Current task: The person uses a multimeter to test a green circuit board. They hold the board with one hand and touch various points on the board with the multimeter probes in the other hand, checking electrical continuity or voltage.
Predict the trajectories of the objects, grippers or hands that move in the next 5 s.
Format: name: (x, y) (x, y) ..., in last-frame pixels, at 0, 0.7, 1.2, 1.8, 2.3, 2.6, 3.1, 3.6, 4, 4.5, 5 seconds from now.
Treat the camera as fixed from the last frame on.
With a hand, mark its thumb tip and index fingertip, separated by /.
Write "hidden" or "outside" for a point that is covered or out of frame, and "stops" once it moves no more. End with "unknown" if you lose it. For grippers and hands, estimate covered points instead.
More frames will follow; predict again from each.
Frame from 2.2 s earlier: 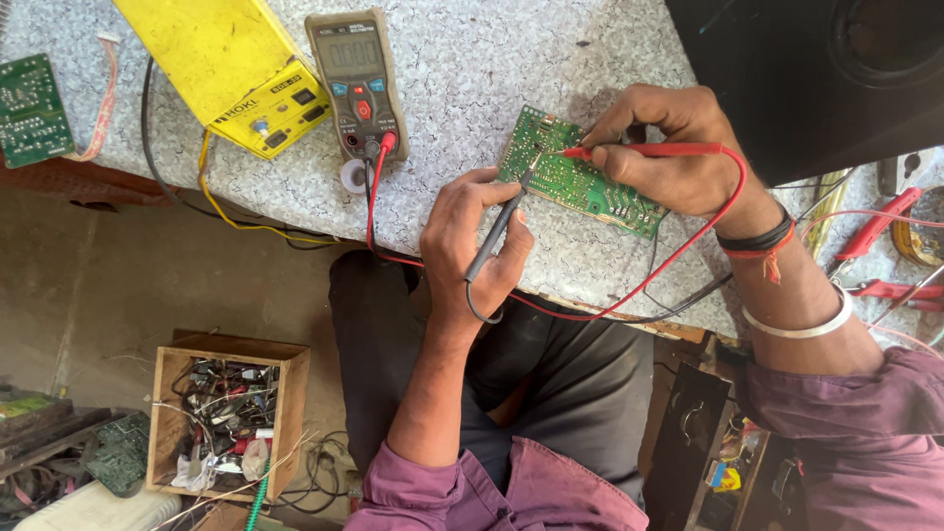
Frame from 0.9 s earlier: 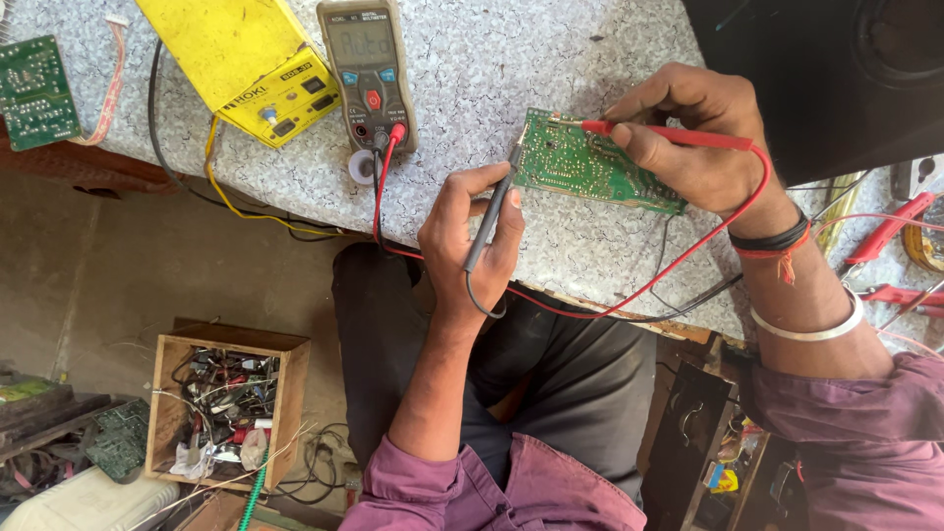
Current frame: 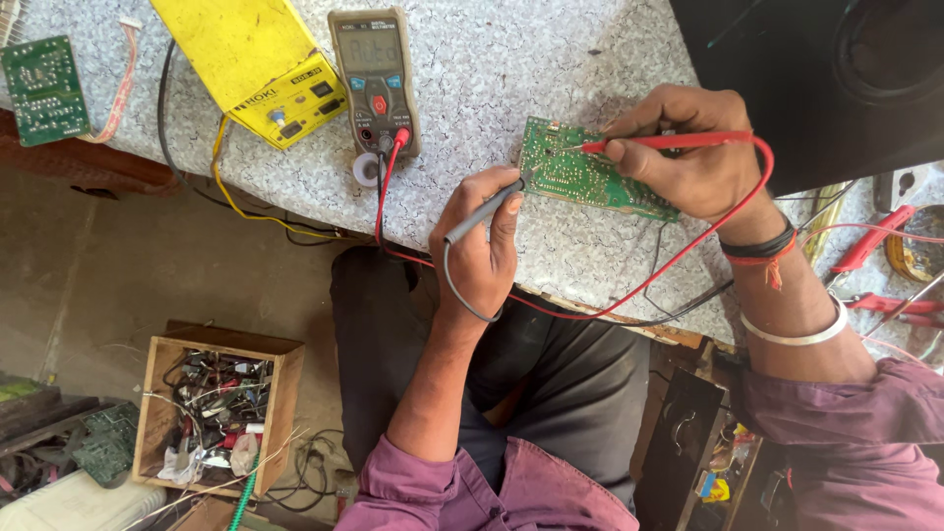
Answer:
red multimeter probe: (667, 142) (663, 141) (655, 147) (660, 148) (657, 149) (665, 140) (680, 130) (676, 129) (685, 129) (684, 125) (674, 127)
dark grey multimeter probe: (485, 211) (486, 210) (491, 210) (490, 213) (492, 214) (479, 211) (465, 206) (473, 206) stops
left hand: (519, 191)/(509, 173) (521, 196)/(512, 182) (523, 193)/(515, 177) (521, 196)/(513, 181) (520, 198)/(512, 182) (511, 194)/(505, 175) (497, 189)/(489, 168) (503, 189)/(496, 169) stops
right hand: (613, 150)/(618, 136) (610, 153)/(616, 143) (606, 166)/(605, 156) (614, 164)/(607, 158) (610, 165)/(605, 160) (615, 151)/(612, 143) (628, 135)/(632, 136) (623, 134)/(629, 134) (636, 135)/(638, 138) (637, 129)/(634, 133) (621, 135)/(626, 130)

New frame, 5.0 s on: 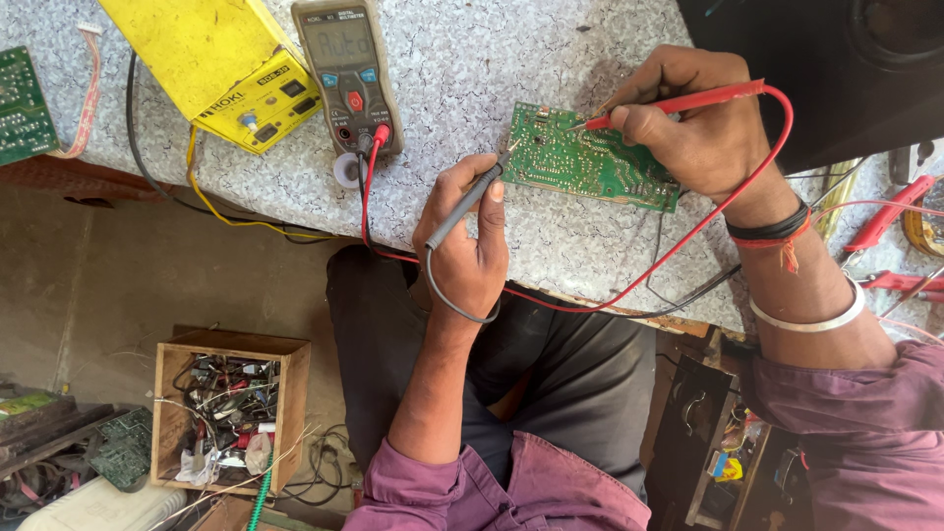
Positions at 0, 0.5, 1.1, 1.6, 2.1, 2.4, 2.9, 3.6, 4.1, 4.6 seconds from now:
red multimeter probe: (676, 105) (672, 109) (671, 117) (632, 111) (622, 117) (620, 118) (620, 119) (605, 120) (605, 119) (636, 88)
right hand: (618, 116)/(624, 110) (617, 120)/(622, 116) (616, 127)/(617, 120) (611, 114)/(588, 98) (601, 129)/(581, 102) (599, 133)/(577, 104) (597, 131)/(573, 106) (585, 135)/(561, 106) (585, 134)/(562, 105) (610, 86)/(593, 63)

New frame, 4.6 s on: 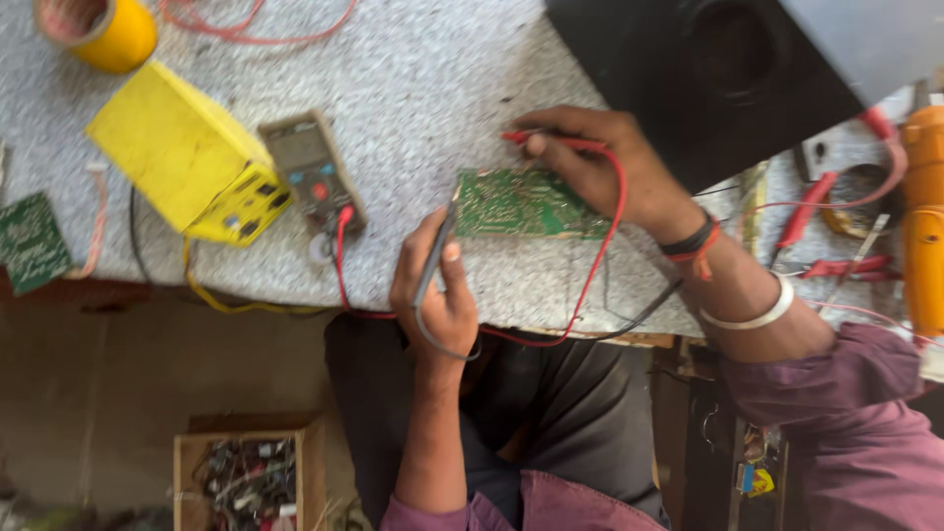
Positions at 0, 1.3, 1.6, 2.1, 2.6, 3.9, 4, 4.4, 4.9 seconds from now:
green circuit board: (533, 204) (524, 210) (526, 204) (524, 203) (529, 203) (524, 226) (525, 223) (510, 197) (505, 217)
red multimeter probe: (555, 142) (553, 155) (556, 152) (558, 152) (558, 149) (547, 160) (548, 161) (557, 145) (542, 165)
dark grey multimeter probe: (435, 257) (454, 273) (456, 280) (458, 281) (459, 281) (462, 273) (463, 275) (465, 278) (468, 283)
left hand: (450, 240)/(441, 210) (469, 245)/(452, 226) (472, 251)/(452, 231) (473, 254)/(455, 235) (476, 255)/(457, 232) (478, 248)/(454, 226) (479, 250)/(456, 227) (481, 249)/(461, 227) (489, 252)/(468, 233)
right hand: (531, 144)/(516, 127) (528, 176)/(520, 149) (531, 170)/(530, 146) (528, 168)/(531, 147) (532, 168)/(528, 138) (533, 188)/(515, 151) (533, 190)/(520, 154) (538, 171)/(529, 137) (528, 189)/(517, 164)

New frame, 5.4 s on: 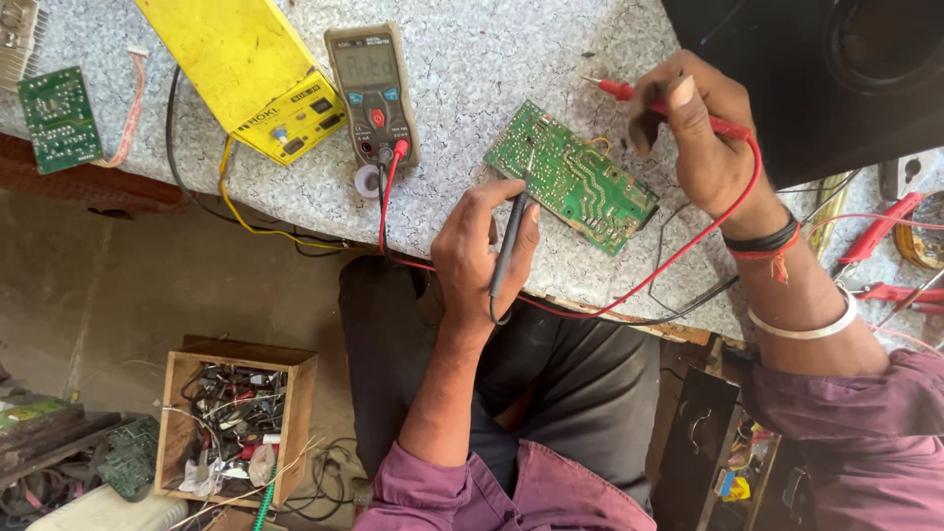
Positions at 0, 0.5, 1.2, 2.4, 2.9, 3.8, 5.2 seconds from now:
red multimeter probe: (676, 111) (680, 131) (679, 154) (680, 162) stops
dark grey multimeter probe: (509, 239) (504, 262) (498, 244) (489, 237) (496, 241) stops
left hand: (536, 206)/(515, 182) (531, 217)/(518, 210) (525, 200)/(505, 179) (539, 209)/(529, 186) (543, 214)/(535, 190) stops
right hand: (683, 88)/(641, 107) (636, 123)/(610, 113) (638, 166)/(608, 167) (636, 173)/(604, 177) (630, 174)/(599, 177) (627, 179)/(601, 182) (632, 179)/(601, 185)

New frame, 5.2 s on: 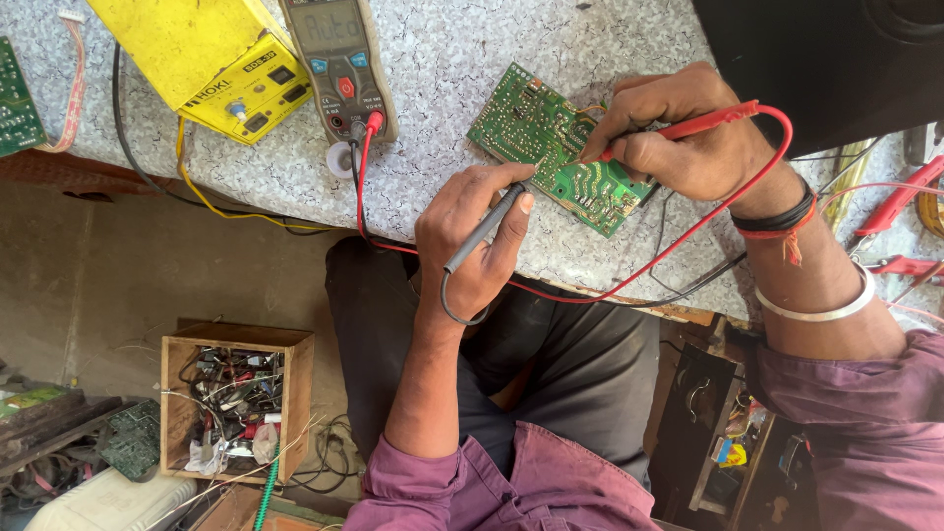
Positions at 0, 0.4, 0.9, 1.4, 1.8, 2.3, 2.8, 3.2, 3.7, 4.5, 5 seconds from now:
left hand: (531, 194)/(525, 169) (529, 193)/(524, 168) (530, 192)/(524, 167) (532, 191)/(526, 166) (534, 191)/(526, 165) (533, 190)/(526, 168) (533, 189)/(523, 166) (525, 197)/(523, 184) stops

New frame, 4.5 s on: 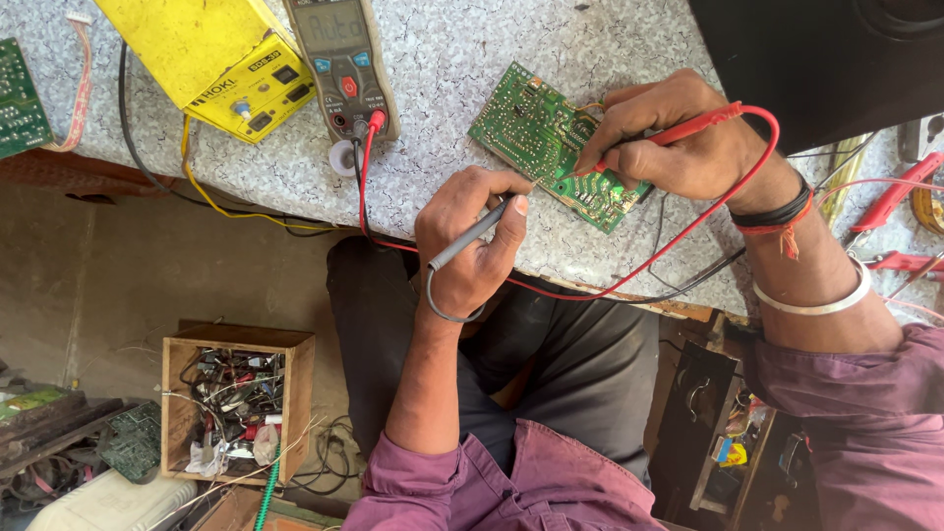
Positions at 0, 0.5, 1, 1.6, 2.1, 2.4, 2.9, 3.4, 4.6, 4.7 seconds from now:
red multimeter probe: (668, 137) (668, 138) (665, 138) (665, 136) (667, 136) (667, 136) (667, 137) (668, 138) (635, 110) (635, 108)
right hand: (619, 162)/(588, 168) (623, 162)/(588, 169) (620, 163)/(588, 169) (616, 161)/(584, 168) (622, 161)/(589, 168) (620, 161)/(586, 168) (623, 162)/(589, 169) (622, 165)/(588, 170) (589, 110)/(588, 86) (588, 111)/(591, 86)

